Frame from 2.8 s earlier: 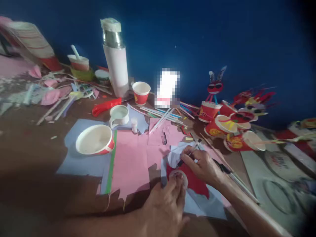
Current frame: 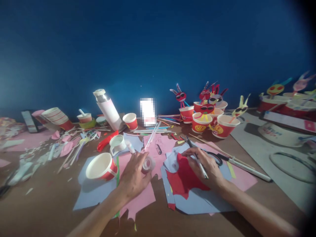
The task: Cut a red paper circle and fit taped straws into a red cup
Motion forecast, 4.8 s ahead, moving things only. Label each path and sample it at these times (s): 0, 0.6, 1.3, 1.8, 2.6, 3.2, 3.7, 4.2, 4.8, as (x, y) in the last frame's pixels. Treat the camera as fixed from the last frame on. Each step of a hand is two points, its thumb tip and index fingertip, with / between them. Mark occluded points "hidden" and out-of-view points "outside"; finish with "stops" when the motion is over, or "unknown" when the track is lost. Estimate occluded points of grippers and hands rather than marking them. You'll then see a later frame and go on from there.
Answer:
jagged red paper piece: (184, 178) (184, 178) (184, 178) (184, 178) (184, 178) (184, 178) (184, 178) (187, 177) (173, 158)
pen with black grip: (197, 159) (196, 161) (196, 159) (196, 159) (200, 155) (204, 147) (195, 151) (191, 152) (182, 126)
left hand: (148, 169)/(149, 152) (143, 169)/(146, 153) (177, 225)/(180, 196) (178, 219)/(179, 192) (177, 218)/(180, 195) (174, 214)/(178, 195) (170, 201)/(176, 196) (170, 201)/(173, 201) (152, 166)/(154, 158)
right hand: (191, 158)/(186, 155) (189, 159)/(184, 158) (188, 158)/(186, 157) (188, 158)/(186, 157) (191, 157)/(190, 152) (197, 149)/(195, 145) (189, 157)/(187, 151) (189, 160)/(185, 152) (171, 138)/(166, 132)

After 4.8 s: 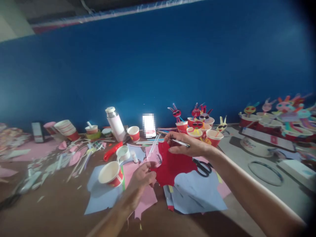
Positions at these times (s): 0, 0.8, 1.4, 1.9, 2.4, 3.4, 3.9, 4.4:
jagged red paper piece: (172, 165) (135, 142) (138, 147) (155, 153) (150, 151) (149, 158) stops
pen with black grip: (178, 142) (172, 170) (172, 170) (172, 170) (172, 170) (171, 168) (184, 185) (185, 186)
small pen cap: (159, 159) (159, 159) (159, 158) (168, 160) (177, 163) (175, 183) (159, 179) (166, 184)
left hand: (157, 170)/(158, 165) (137, 150)/(133, 152) (137, 154)/(132, 157) (154, 158)/(150, 157) (153, 159)/(143, 150) (169, 176)/(175, 177) (152, 170)/(153, 179) (162, 172)/(163, 180)
right hand: (171, 149)/(167, 145) (186, 168)/(173, 164) (159, 157)/(162, 159) (186, 152)/(186, 159) (181, 163)/(180, 164) (174, 170)/(176, 173) (188, 184)/(181, 182) (187, 185)/(181, 184)

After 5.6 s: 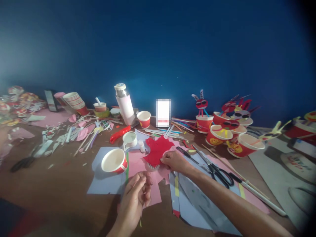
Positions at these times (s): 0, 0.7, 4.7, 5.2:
jagged red paper piece: (158, 150) (161, 147) (189, 128) (190, 129)
left hand: (147, 176)/(149, 176) (167, 162)/(163, 158) (185, 137)/(184, 134) (187, 139)/(187, 138)
right hand: (163, 160)/(168, 167) (204, 172)/(200, 176) unknown

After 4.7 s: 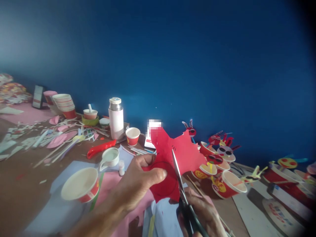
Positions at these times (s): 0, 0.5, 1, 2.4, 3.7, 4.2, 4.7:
jagged red paper piece: (173, 161) (173, 163) (173, 164) (176, 162) (176, 167) stops
left hand: (167, 173)/(166, 167) (168, 175)/(168, 174) (167, 175)/(168, 174) (172, 170)/(178, 167) (170, 174)/(179, 161) (166, 174)/(172, 162) (166, 176)/(171, 164)

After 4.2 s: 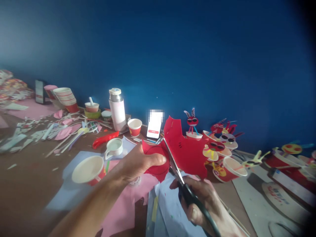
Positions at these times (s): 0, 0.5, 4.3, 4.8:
jagged red paper piece: (175, 153) (176, 153) (186, 156) (185, 156)
left hand: (167, 158)/(172, 147) (166, 160)/(171, 149) (172, 153)/(170, 160) (172, 153)/(170, 160)

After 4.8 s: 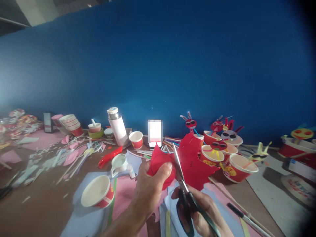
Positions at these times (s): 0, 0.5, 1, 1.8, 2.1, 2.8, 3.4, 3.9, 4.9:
left hand: (169, 162)/(169, 169) (169, 162)/(168, 167) (168, 162)/(165, 166) (169, 163)/(167, 171) (170, 162)/(170, 167) (173, 166)/(173, 172) (173, 166)/(172, 171) (172, 166)/(169, 172) (171, 170)/(170, 172)

